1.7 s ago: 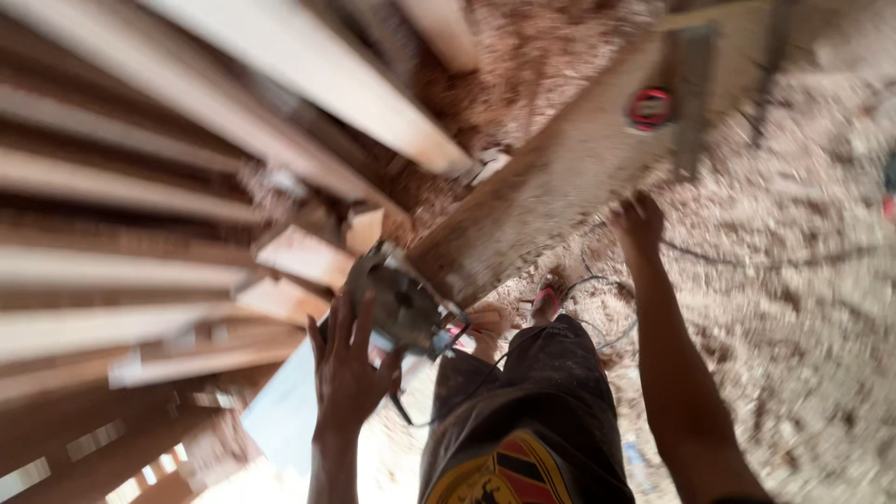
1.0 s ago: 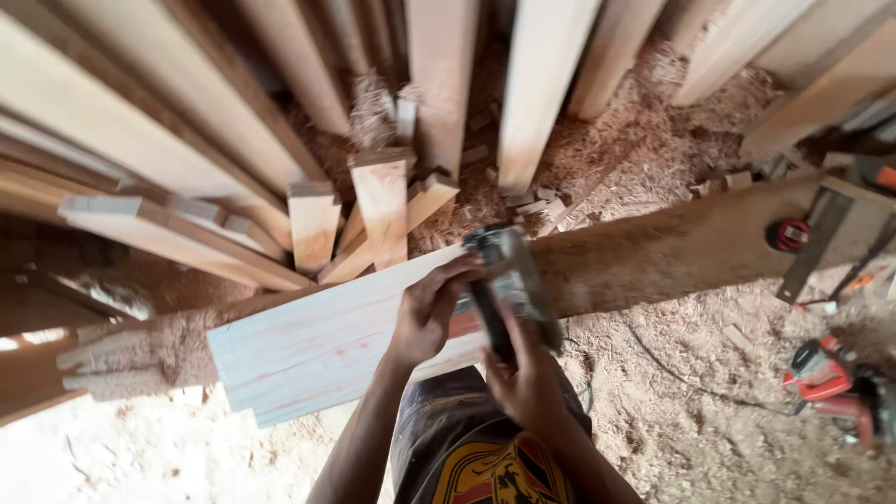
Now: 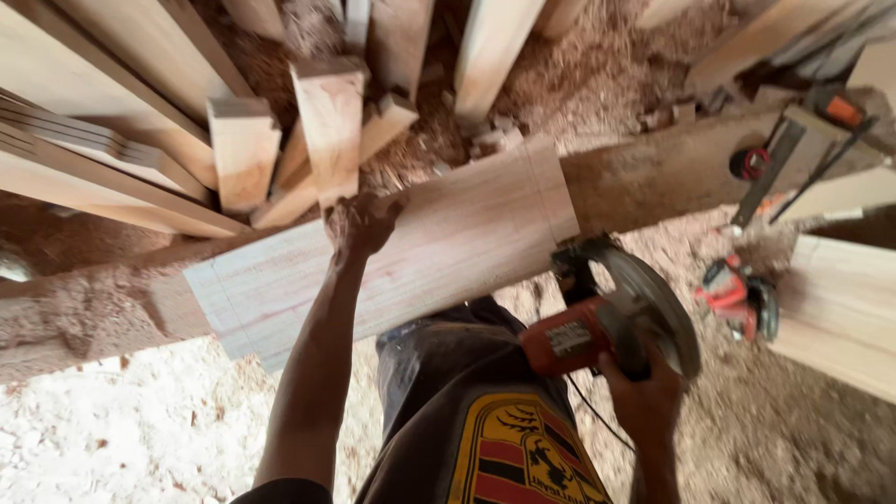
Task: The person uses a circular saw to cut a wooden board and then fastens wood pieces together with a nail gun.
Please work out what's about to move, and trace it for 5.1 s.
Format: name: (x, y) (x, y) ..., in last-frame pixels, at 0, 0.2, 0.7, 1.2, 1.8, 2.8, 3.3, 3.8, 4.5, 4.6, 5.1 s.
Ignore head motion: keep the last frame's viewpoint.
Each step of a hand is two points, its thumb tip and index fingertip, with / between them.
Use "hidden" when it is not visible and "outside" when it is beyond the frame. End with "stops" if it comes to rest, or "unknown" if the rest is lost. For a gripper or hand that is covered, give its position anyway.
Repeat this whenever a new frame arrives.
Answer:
red circular saw: (616, 319) (579, 297) (557, 260) (554, 245) (549, 237) (541, 217) (538, 203) (532, 190) (521, 167) (519, 167) (510, 149)
wide pale notched wooden board: (389, 256) (381, 247) (379, 238) (377, 233) stops
left hand: (405, 202)/(375, 201) (407, 183)/(395, 167) (430, 179)/(419, 164) (431, 175)/(419, 158) (432, 176)/(421, 161) (430, 175)/(422, 160) (429, 177)/(420, 162) stops
right hand: (605, 356)/(624, 338) (574, 327)/(592, 306) (557, 293)/(568, 296) (557, 284)/(567, 276) (553, 273)/(563, 264) (544, 253)/(554, 245) (540, 241)/(547, 235) (537, 227)/(546, 222) (523, 204)/(533, 197) (521, 203)/(532, 196) (510, 183)/(518, 176)

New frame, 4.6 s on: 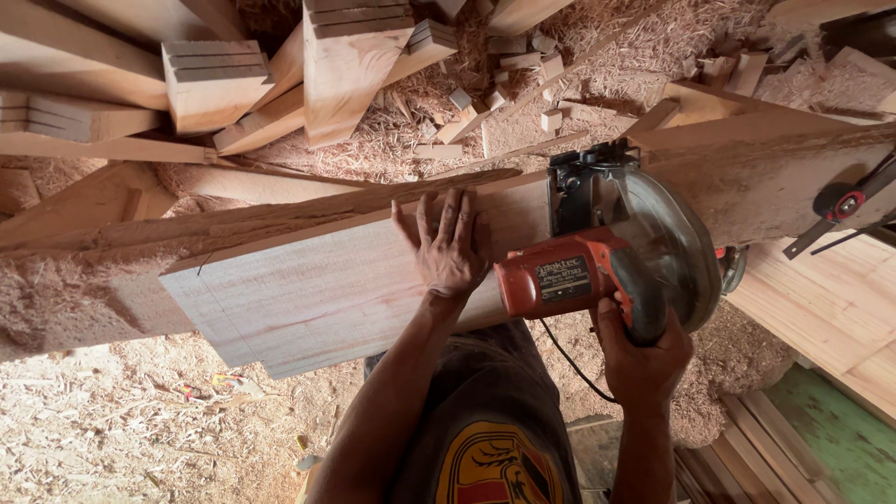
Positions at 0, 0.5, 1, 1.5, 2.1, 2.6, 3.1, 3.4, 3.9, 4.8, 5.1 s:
red circular saw: (613, 248) (609, 227) (611, 199) (641, 194) (687, 389) (700, 398) (708, 402) (711, 410) (710, 417) (684, 400) (679, 396)
wide pale notched wooden board: (409, 267) (408, 262) (411, 258) (404, 262) (396, 267) (447, 304) (434, 264) (457, 317) (468, 313) (436, 260) (447, 287)
left hand: (480, 214)/(470, 187) (479, 213)/(466, 184) (476, 214)/(465, 183) (467, 208)/(457, 176) (490, 199)/(457, 160) (623, 208)/(606, 153) (483, 234)/(431, 183) (511, 286)/(459, 236) (493, 325)/(489, 318) (465, 281)/(491, 254) (502, 317)/(500, 280)
right hand: (606, 303)/(621, 294) (602, 281)/(612, 269) (599, 250)/(612, 244) (628, 266)/(657, 250) (648, 428)/(677, 406) (638, 442)/(670, 410) (644, 437)/(675, 412) (648, 446)/(680, 422) (644, 451)/(673, 426) (643, 437)/(667, 413) (644, 431)/(666, 408)

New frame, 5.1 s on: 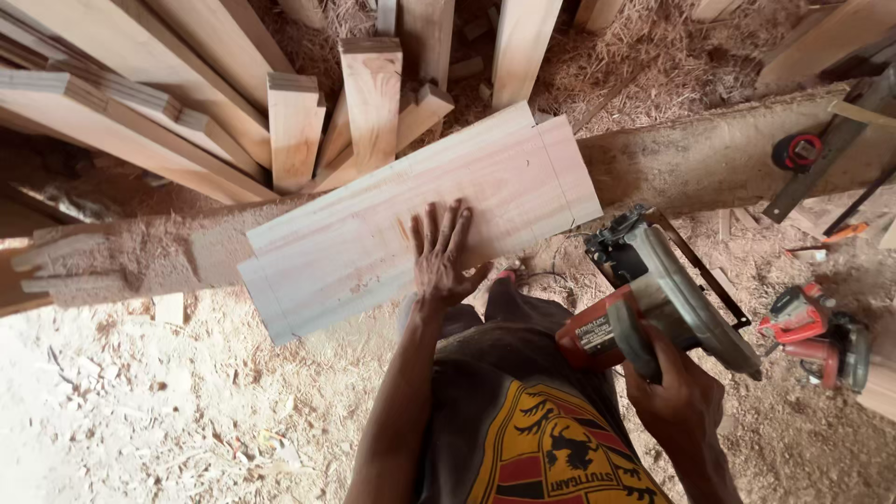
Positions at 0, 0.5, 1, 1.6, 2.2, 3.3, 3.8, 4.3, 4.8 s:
red circular saw: (655, 302) (618, 282) (591, 259) (582, 248) (581, 240) (573, 220) (569, 205) (569, 194) (559, 183)
wide pale notched wooden board: (423, 221) (425, 231) (417, 216) (412, 211) (409, 207) (418, 220) (426, 229) (426, 230) (423, 236)
left hand: (480, 261)/(464, 209) (467, 189)/(427, 157) (523, 200)/(478, 146) (522, 201)/(481, 147) (520, 198)/(475, 144) (528, 219)/(493, 157) (497, 214)/(517, 172) (521, 229)/(515, 171) (529, 227)/(515, 180)
right hand: (632, 353)/(647, 321) (612, 319)/(636, 292) (587, 293)/(598, 289) (582, 286)/(591, 276) (581, 282)/(590, 273) (573, 263)/(584, 251) (569, 247)/(582, 236) (570, 238)/(581, 230) (561, 228)/(574, 218)

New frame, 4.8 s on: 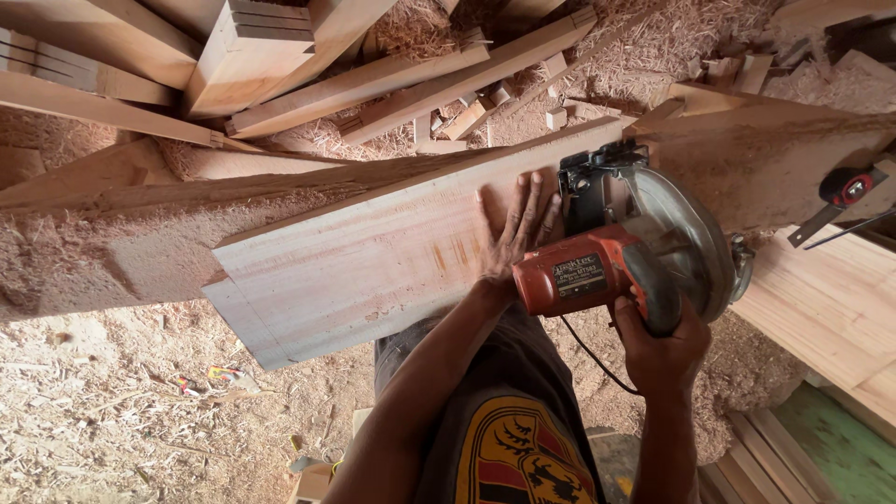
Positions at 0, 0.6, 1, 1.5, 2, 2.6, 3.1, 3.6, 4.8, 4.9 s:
red circular saw: (627, 238) (628, 221) (622, 208) (632, 133) (699, 362) (726, 416) (722, 407) (732, 406) (654, 352) (652, 348)
wide pale notched wooden board: (431, 244) (431, 246) (427, 253) (414, 257) (458, 252) (450, 255) (475, 269) (309, 294) (442, 238) (447, 235)
left hand: (562, 249)/(557, 193) (569, 267)/(562, 203) (584, 283)/(594, 235) (544, 262)/(531, 210) (543, 237)/(542, 195) (563, 115)/(531, 53) (498, 235)/(439, 229) outside/(122, 472) (556, 237)/(550, 187) (564, 240)/(558, 180)
right hand: (623, 301)/(639, 290) (623, 284)/(637, 274) (614, 269)/(628, 256) (602, 192)/(620, 176) (679, 403)/(704, 397) (680, 434)/(713, 425) (683, 426)/(716, 415) (679, 433)/(711, 411) (630, 380)/(657, 363) (628, 376)/(651, 361)

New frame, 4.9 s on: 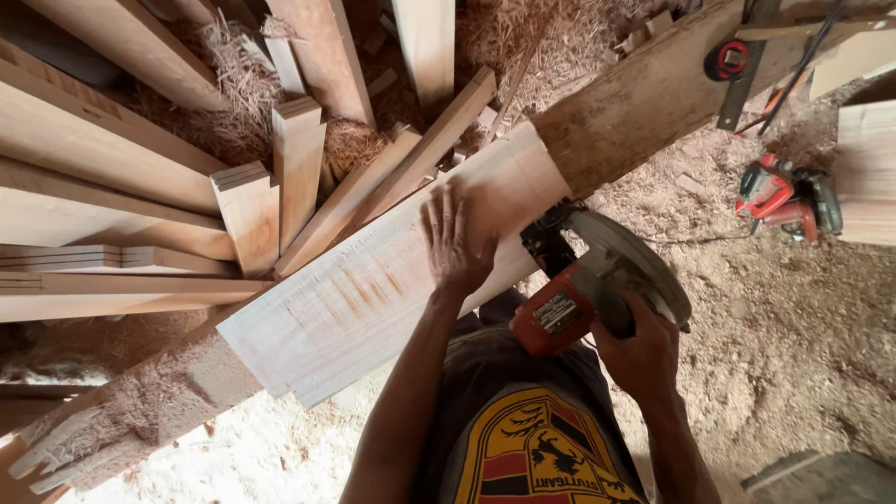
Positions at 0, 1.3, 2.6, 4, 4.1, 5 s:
red circular saw: (602, 280) (556, 247) (535, 218) (512, 194) (506, 191) (446, 113)
wide pale notched wooden board: (396, 266) (395, 260) (394, 272) (386, 281) (376, 277) (379, 278)
left hand: (497, 230)/(461, 187) (505, 236)/(486, 188) (494, 235)/(482, 197) (506, 236)/(480, 190) (441, 220)/(446, 182) (490, 237)/(476, 212)
right hand: (594, 315)/(609, 293) (559, 292)/(568, 281) (543, 266)/(555, 255) (520, 242)/(529, 229) (514, 239)/(523, 225) (443, 152)/(454, 145)

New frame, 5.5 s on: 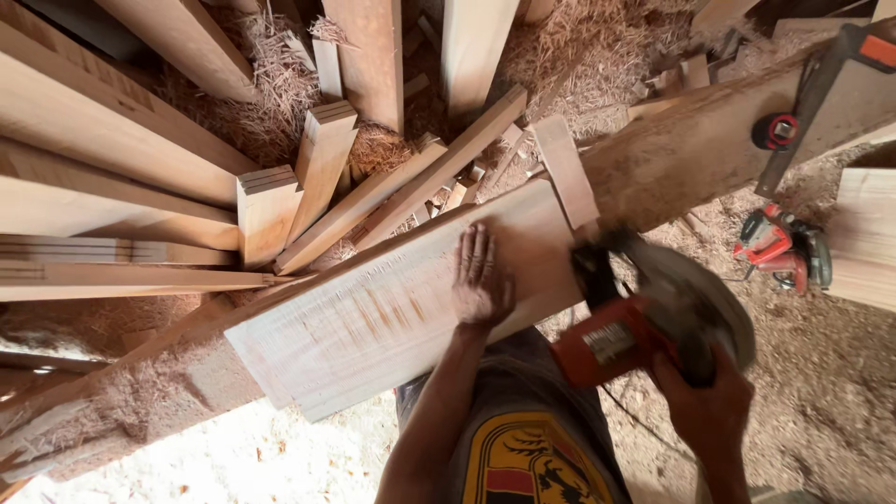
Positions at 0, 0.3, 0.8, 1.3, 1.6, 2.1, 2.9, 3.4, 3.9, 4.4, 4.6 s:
red circular saw: (655, 311) (700, 388) (729, 377) (739, 362) (735, 361) (728, 363) (649, 324) (631, 308) (626, 304) stops
wide pale notched wooden board: (413, 291) (411, 295) (401, 284) (432, 308) (445, 327) (472, 267) (453, 287) (443, 281) stops
left hand: (505, 269)/(489, 236) (506, 251)/(486, 215) (443, 207)/(413, 205) (451, 288)/(404, 281) (491, 304)/(424, 305) (503, 320)/(491, 289) (558, 253)/(527, 210) (559, 257)/(526, 211) (559, 257)/(526, 218) (555, 257)/(531, 215) (553, 261)/(535, 215)
right hand: (660, 356)/(685, 342) (684, 420)/(716, 398) (692, 415)/(717, 388) (709, 397)/(733, 372) (705, 400)/(731, 369) (701, 407)/(727, 377) (643, 359)/(659, 337) (631, 355)/(645, 350) (629, 357)/(639, 346) stops

